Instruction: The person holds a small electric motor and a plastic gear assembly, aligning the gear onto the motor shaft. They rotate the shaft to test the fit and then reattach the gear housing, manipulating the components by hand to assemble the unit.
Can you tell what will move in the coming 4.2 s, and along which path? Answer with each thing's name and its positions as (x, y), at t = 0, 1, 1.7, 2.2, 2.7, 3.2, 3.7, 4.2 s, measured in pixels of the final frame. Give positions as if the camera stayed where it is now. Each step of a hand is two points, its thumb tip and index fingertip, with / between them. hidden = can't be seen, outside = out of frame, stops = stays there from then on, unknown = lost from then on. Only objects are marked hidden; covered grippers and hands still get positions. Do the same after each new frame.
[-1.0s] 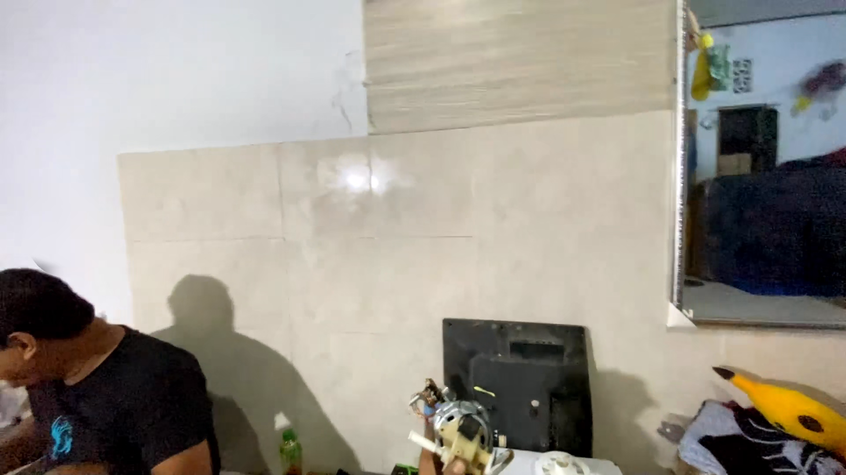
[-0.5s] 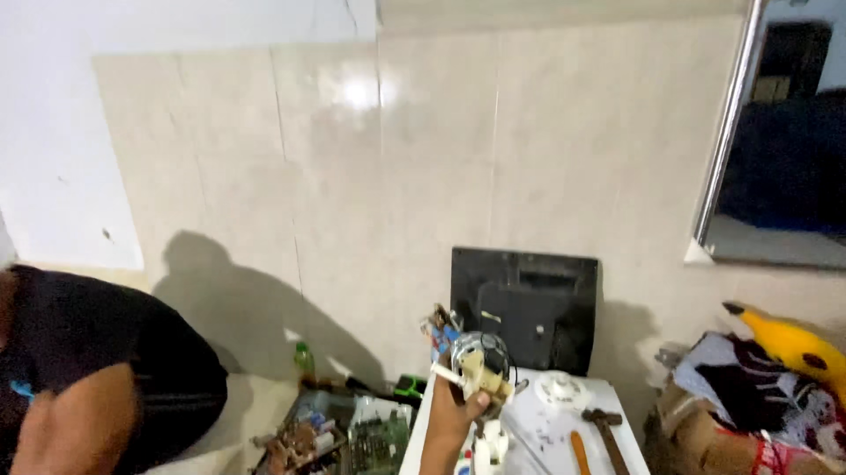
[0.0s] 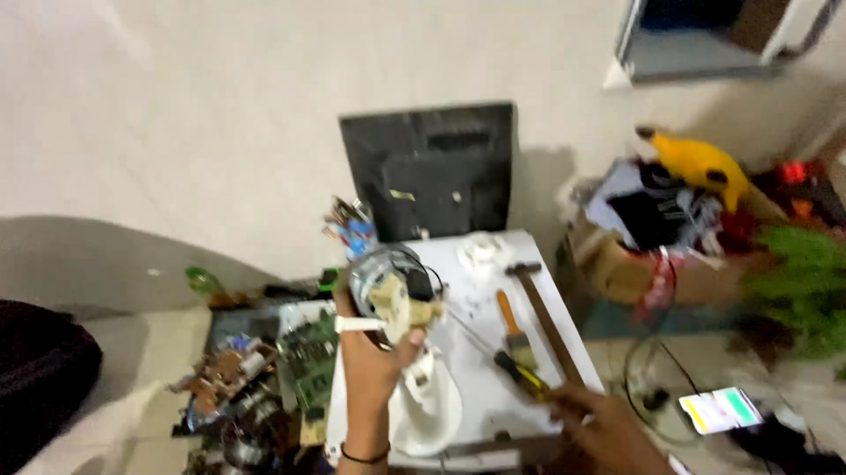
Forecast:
small electric motor with plastic gear housing: (394, 293) (431, 318) (437, 312) (440, 317) (441, 314) (443, 317) (441, 317) (448, 314)
screwdriver with black and yellow handle: (502, 359) hidden hidden (505, 412) stops
left hand: (426, 330)/(354, 262) (467, 360)/(398, 287) (469, 356)/(406, 283) (477, 362)/(406, 285) (482, 375)/(410, 287) (476, 363)/(405, 290) (465, 359)/(403, 289) (458, 360)/(401, 291)

